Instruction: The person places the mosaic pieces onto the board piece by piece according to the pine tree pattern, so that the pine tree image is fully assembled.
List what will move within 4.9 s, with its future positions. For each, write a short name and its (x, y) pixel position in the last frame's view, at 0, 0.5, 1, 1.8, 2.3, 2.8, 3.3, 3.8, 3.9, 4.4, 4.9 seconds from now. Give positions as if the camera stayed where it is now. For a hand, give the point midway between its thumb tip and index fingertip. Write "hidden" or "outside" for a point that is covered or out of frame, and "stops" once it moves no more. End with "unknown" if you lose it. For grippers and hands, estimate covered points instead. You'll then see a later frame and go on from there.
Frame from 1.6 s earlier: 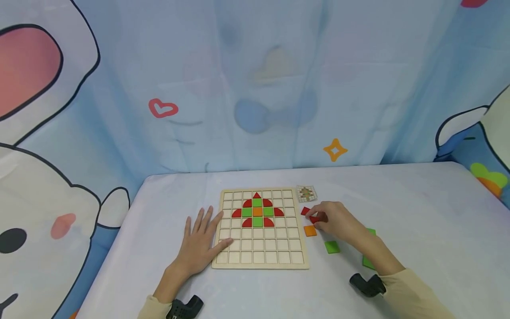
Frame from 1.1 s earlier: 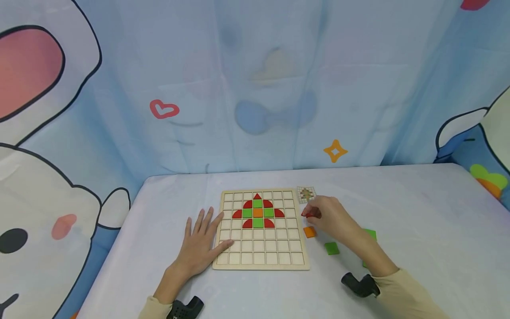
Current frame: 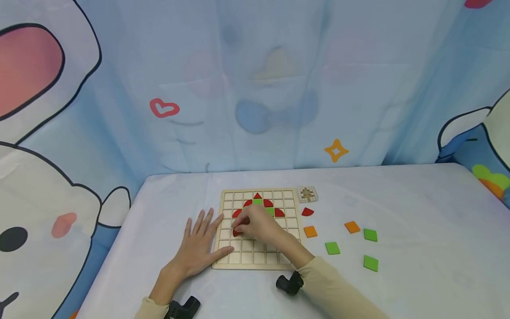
right hand: (249, 227) (249, 230) (250, 231) (250, 233) (260, 237) (314, 252) (336, 252) (339, 247) stops

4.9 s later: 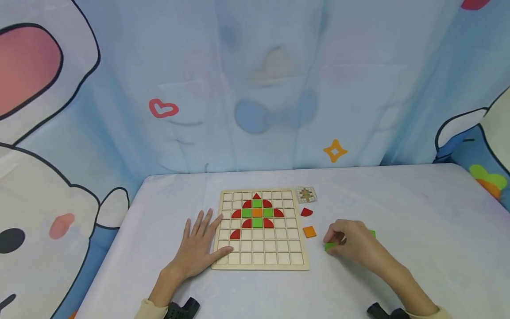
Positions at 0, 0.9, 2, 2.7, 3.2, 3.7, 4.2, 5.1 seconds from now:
green square tile: (330, 245) (250, 233) stops
right hand: (336, 246) (261, 229) (256, 231) (257, 230) (258, 230) (262, 233) (303, 235) (316, 232)

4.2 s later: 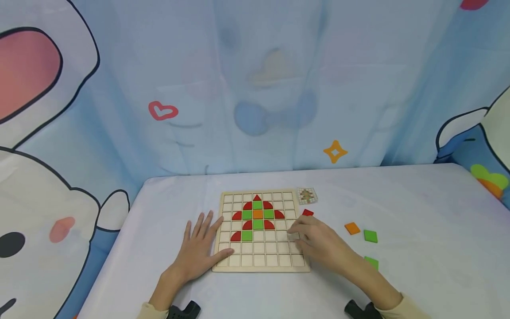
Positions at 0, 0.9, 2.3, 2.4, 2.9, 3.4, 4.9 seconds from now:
orange square tile: (310, 233) (309, 234) (312, 234) (313, 233) (278, 231) (258, 235) (258, 237)
right hand: (304, 236) (317, 234) (320, 235) (320, 234) (290, 230) (270, 231) (270, 231)

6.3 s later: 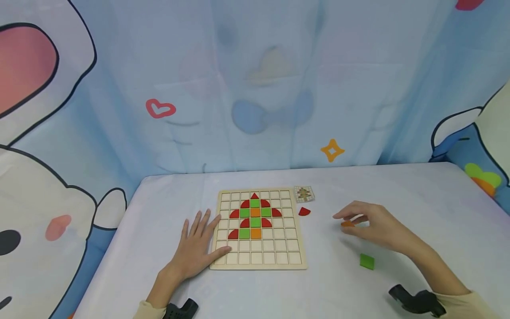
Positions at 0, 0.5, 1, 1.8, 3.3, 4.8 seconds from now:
green square tile: (366, 233) (366, 233) (366, 233) (368, 232) (268, 233) (267, 235)
right hand: (347, 223) (372, 228) (374, 230) (375, 231) (278, 228) (279, 230)

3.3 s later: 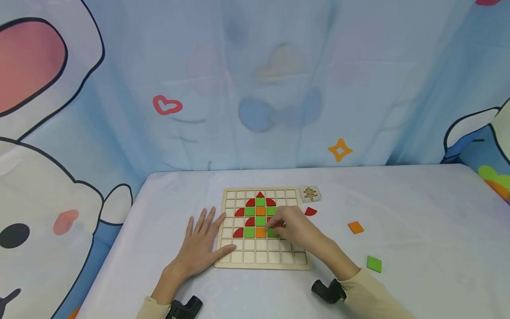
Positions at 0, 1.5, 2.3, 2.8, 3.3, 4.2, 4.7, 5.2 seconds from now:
red quarter-circle tile: (311, 212) (311, 212) (311, 212) (313, 211) (315, 211) (302, 219) (288, 223) (287, 226)
right hand: (284, 228) (285, 230) (320, 212) (323, 214) (326, 214) (310, 225) (296, 226) (293, 230)

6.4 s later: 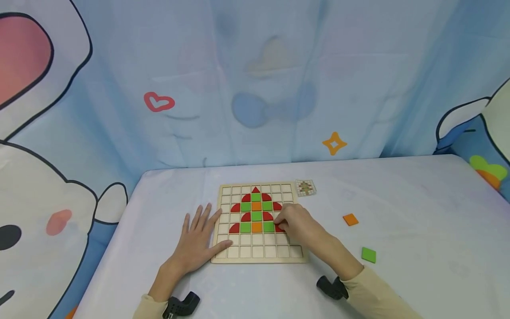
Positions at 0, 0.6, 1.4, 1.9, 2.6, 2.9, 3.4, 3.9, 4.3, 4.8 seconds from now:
green square tile: (368, 254) (368, 254) (368, 256) (365, 256) (307, 242) (275, 237) (257, 239) stops
right hand: (290, 224) (302, 228) (374, 255) (373, 253) (318, 240) (287, 234) (269, 235) stops

